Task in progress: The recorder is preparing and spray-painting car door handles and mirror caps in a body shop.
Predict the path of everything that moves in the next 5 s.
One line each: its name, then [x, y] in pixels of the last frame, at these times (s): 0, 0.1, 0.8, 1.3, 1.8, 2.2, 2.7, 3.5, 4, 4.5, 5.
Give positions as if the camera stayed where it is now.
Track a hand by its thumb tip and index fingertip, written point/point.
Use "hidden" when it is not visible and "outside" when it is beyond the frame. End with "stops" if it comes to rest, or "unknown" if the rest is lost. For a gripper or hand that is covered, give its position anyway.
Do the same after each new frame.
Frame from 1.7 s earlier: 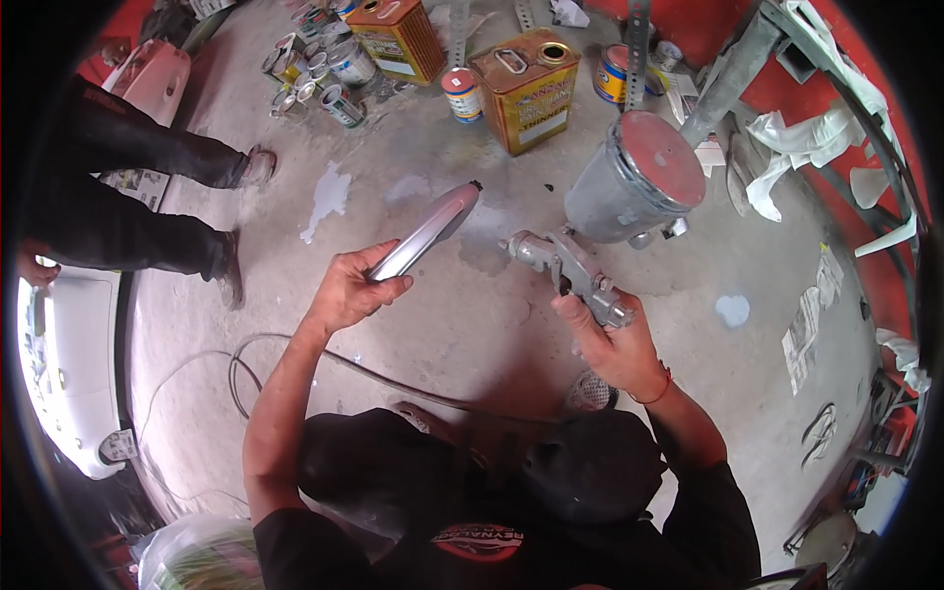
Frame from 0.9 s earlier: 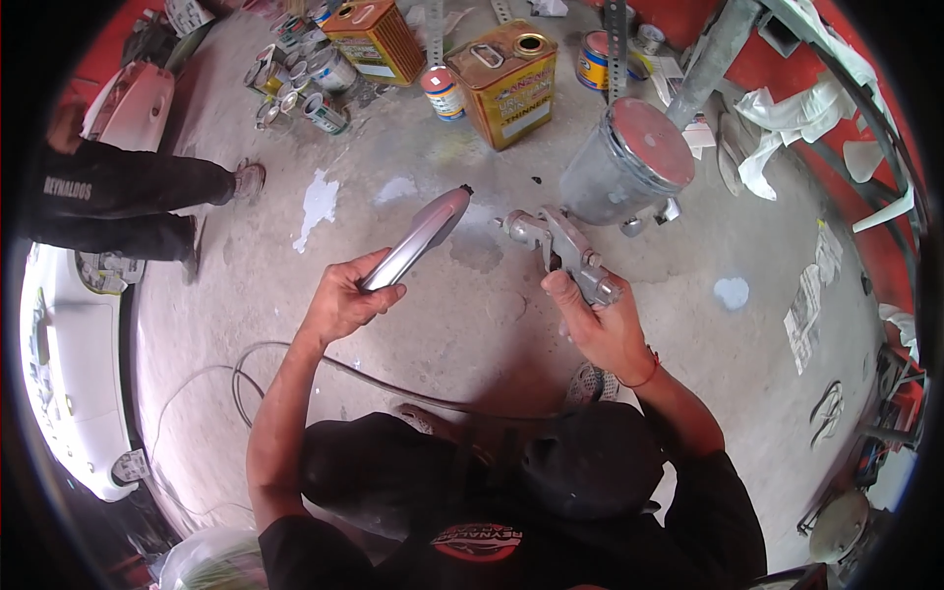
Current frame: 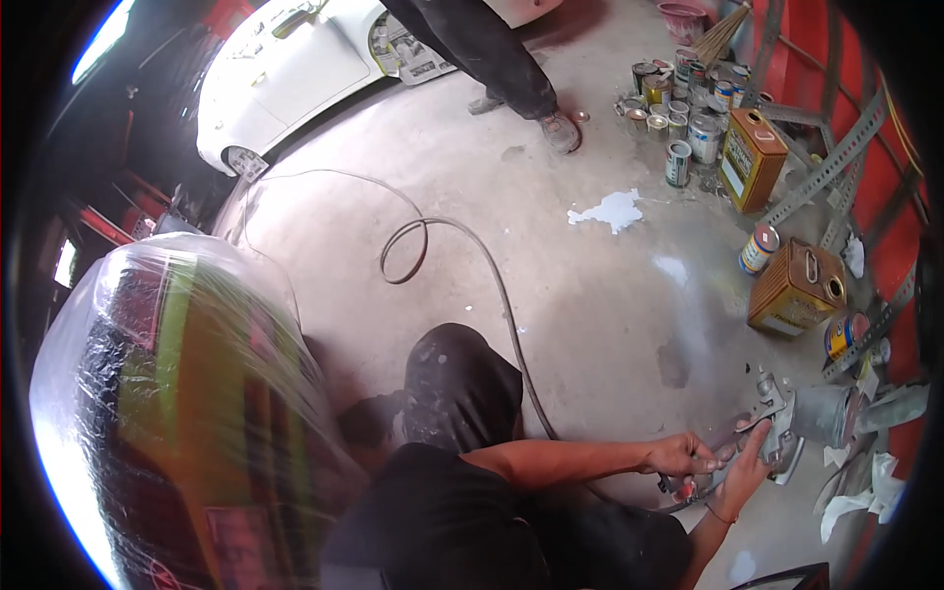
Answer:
metal spray gun with paint cup: [794, 416] [796, 414] [795, 409] [786, 398] [792, 397] [783, 437] [756, 412] [749, 395] [756, 397] [749, 380] [723, 381]
silver car door handle: [730, 447] [725, 450] [726, 431] [721, 420] [725, 416] [696, 348] [637, 285] [642, 296] [643, 301] [646, 311] [650, 313]
left hand: [714, 462]/[710, 477] [711, 467]/[705, 482] [713, 450]/[716, 456] [710, 438]/[713, 445] [716, 437]/[718, 444] [668, 369]/[698, 317] [598, 303]/[593, 292] [596, 308]/[594, 296] [595, 311]/[597, 297] [595, 313]/[601, 302] [597, 314]/[604, 301]
right hand: [769, 418]/[757, 418] [766, 423]/[754, 420] [775, 402]/[757, 408] [767, 390]/[754, 397] [775, 389]/[764, 393] [760, 444]/[766, 430] [727, 447]/[742, 409] [716, 421]/[725, 395] [724, 416]/[729, 394] [718, 401]/[721, 386] [693, 408]/[695, 398]

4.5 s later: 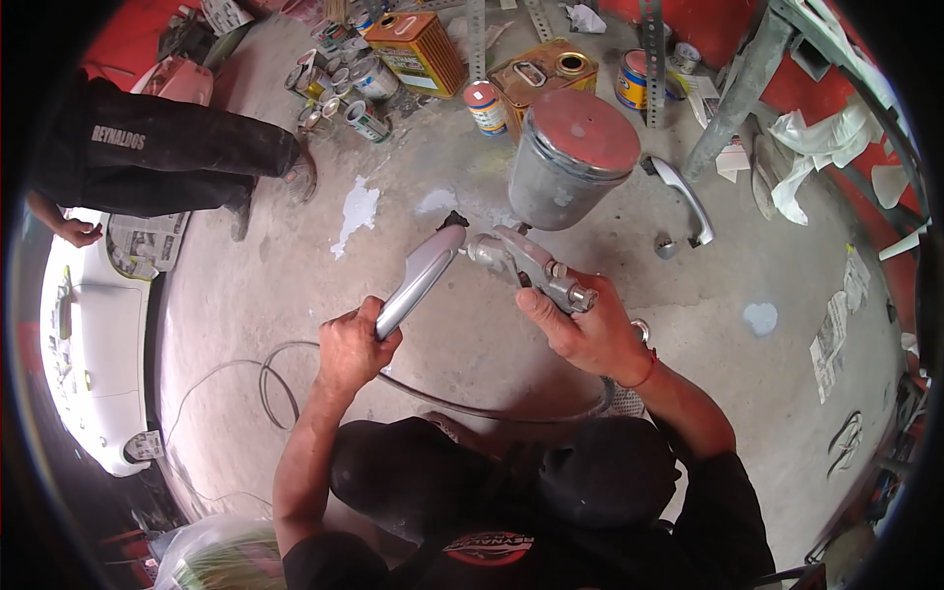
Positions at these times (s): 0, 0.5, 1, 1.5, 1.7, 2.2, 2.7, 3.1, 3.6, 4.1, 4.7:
metal spray gun with paint cup: [540, 240] [514, 271] [565, 229] [552, 241] [551, 249] [563, 227] [546, 251] [565, 256] [562, 255] [546, 263] [563, 248]
silver car door handle: [420, 277] [424, 275] [420, 279] [432, 283] [425, 274] [412, 269] [407, 264] [412, 268] [415, 269] stops
left hand: [387, 326]/[379, 315] [389, 325]/[380, 313] [385, 327]/[377, 316] [385, 328]/[378, 320] [391, 323]/[379, 315] [401, 325]/[388, 322] [405, 304]/[402, 311] [405, 319]/[385, 317] stops
right hand: [524, 295]/[522, 274] [509, 327]/[510, 310] [540, 279]/[538, 236] [533, 300]/[527, 262] [538, 300]/[536, 282] [539, 280]/[536, 232] [528, 309]/[526, 296] [552, 315]/[548, 288] [547, 320]/[541, 283] [535, 326]/[521, 277] [543, 303]/[543, 276]

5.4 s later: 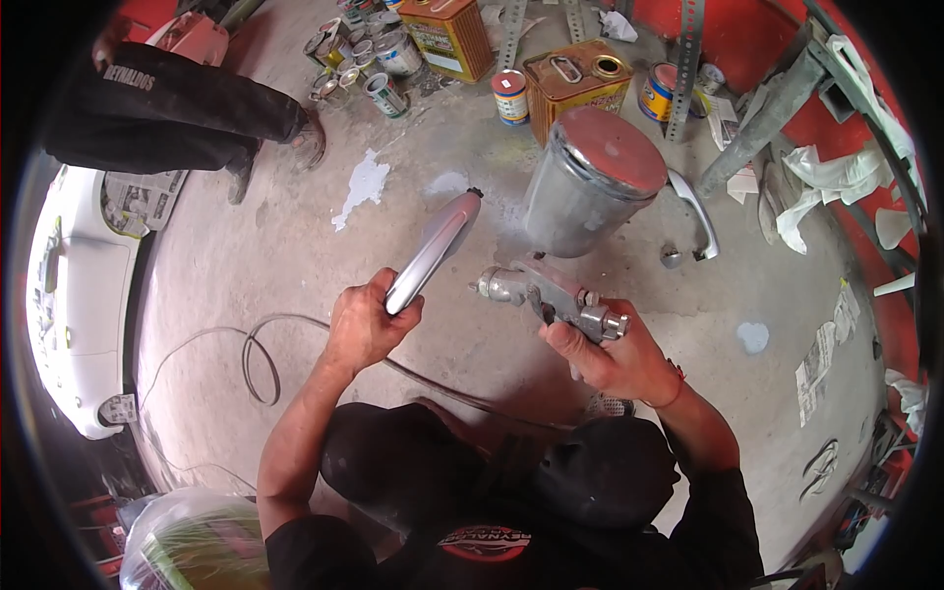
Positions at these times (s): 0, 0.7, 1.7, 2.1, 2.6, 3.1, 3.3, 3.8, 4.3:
metal spray gun with paint cup: [563, 268] [594, 245] [585, 254] [599, 243] [574, 265] [583, 259] [601, 251] [593, 255] [580, 266]
right hand: [548, 330]/[535, 292] [576, 293]/[567, 272] [564, 311]/[557, 303] [578, 288]/[568, 276] [561, 322]/[551, 299] [564, 319]/[554, 297] [576, 302]/[569, 265] [570, 306]/[565, 263] [560, 324]/[547, 279]

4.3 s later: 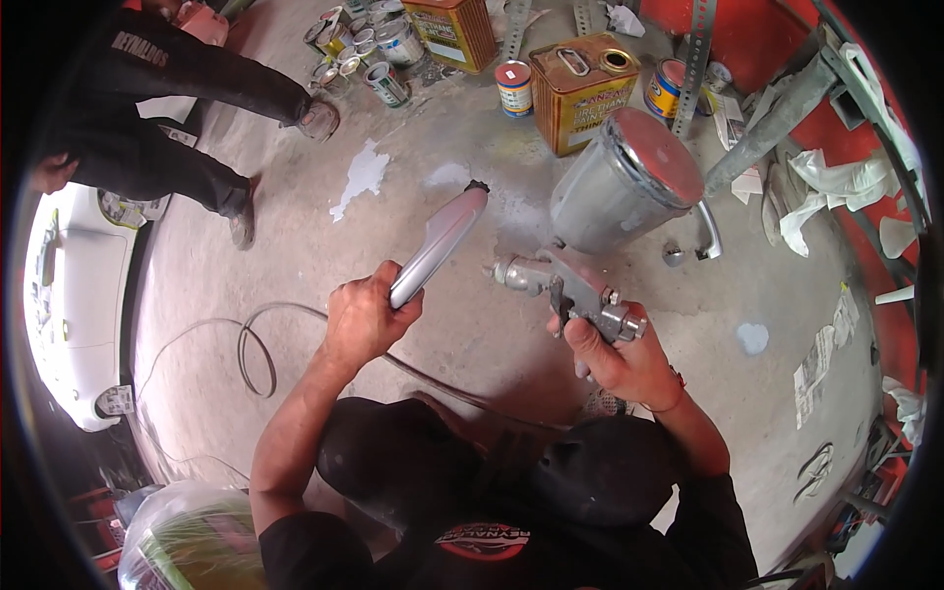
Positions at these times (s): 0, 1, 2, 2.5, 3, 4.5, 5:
metal spray gun with paint cup: [587, 265] [575, 270] [583, 269] [598, 260] [604, 253] [671, 265] [714, 280]
silver car door handle: [440, 245] [442, 245] [445, 244] [444, 245] [446, 246] [419, 227] [501, 187]
left hand: [415, 295]/[396, 283] [418, 294]/[397, 282] [415, 292]/[400, 284] [415, 292]/[400, 285] [417, 293]/[400, 285] [412, 273]/[410, 275] [516, 194]/[501, 206]
right hand: [565, 325]/[552, 278] [559, 329]/[547, 280] [565, 323]/[555, 276] [572, 313]/[567, 264] [580, 301]/[571, 277] [664, 300]/[637, 290] [705, 303]/[678, 299]

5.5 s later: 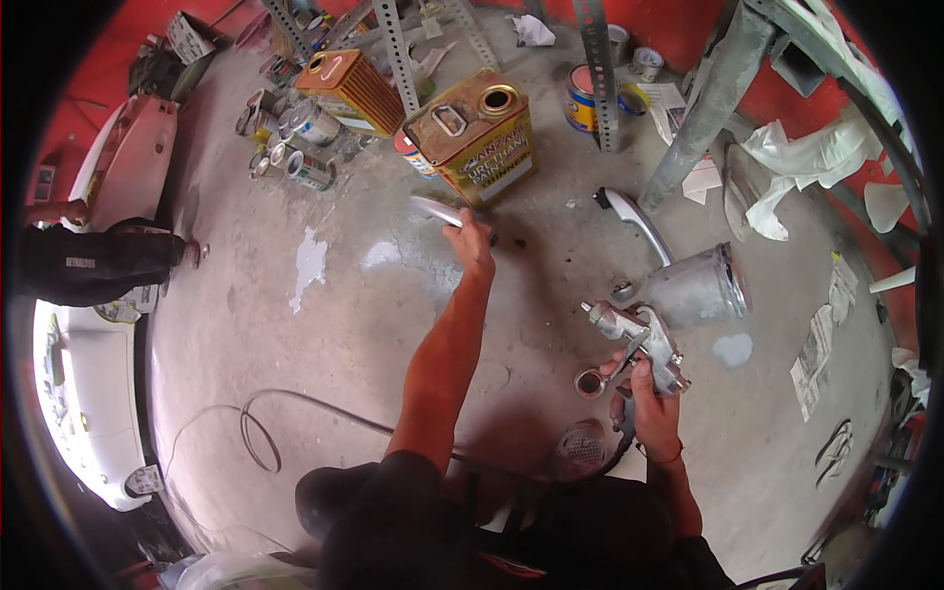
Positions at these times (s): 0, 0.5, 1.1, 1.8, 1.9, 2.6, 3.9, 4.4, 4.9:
metal spray gun with paint cup: [653, 324] [663, 324] [716, 380] [712, 376] [704, 358] [513, 377] [451, 402] [440, 412] [435, 422]
silver car door handle: [448, 217] [469, 216] [453, 208] stops
silver car door handle: [637, 221] [637, 221] [637, 221] [616, 249] [601, 261] [384, 350] [371, 364] [358, 370] [357, 376]
left hand: [462, 212]/[460, 221] [460, 215]/[474, 218] [608, 217]/[613, 194] [576, 255]/[569, 224] [563, 275]/[548, 237] [400, 391]/[395, 365] [349, 347]/[385, 344] [346, 352]/[384, 349] [346, 352]/[382, 352]
right hand: [642, 361]/[621, 356] [649, 359]/[628, 352] [689, 407]/[678, 396] [684, 402]/[675, 389] [673, 389]/[663, 378] [482, 438]/[485, 414] [448, 458]/[446, 433] [439, 466]/[446, 447] [437, 473]/[444, 453]

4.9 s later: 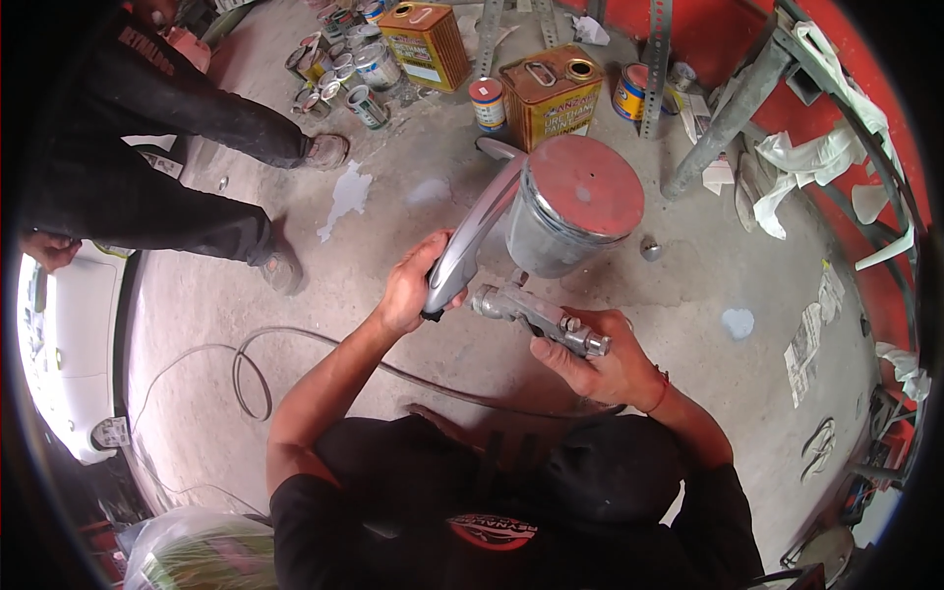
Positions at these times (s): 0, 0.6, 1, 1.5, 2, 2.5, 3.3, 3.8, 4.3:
metal spray gun with paint cup: [543, 289] [553, 286] [567, 275] [628, 246] [626, 241] [712, 208] [784, 277] [811, 305] [769, 241]
silver car door handle: [474, 233] [483, 229] [491, 232] [487, 235] [488, 236] [675, 535] [567, 486] [544, 514] [340, 210]
left hand: [438, 232]/[468, 243] [441, 229]/[472, 237] [453, 235]/[482, 244] [456, 251]/[479, 245] [458, 242]/[481, 239] [592, 556]/[663, 538] [531, 551]/[581, 505] [488, 538]/[512, 513] [288, 236]/[334, 236]
right hand: [540, 342]/[540, 329] [544, 340]/[546, 330] [550, 329]/[547, 309] [599, 293]/[591, 279] [600, 287]/[589, 285] [693, 218]/[674, 223] [764, 277]/[744, 279] [798, 304]/[777, 301] [760, 272]/[735, 265]

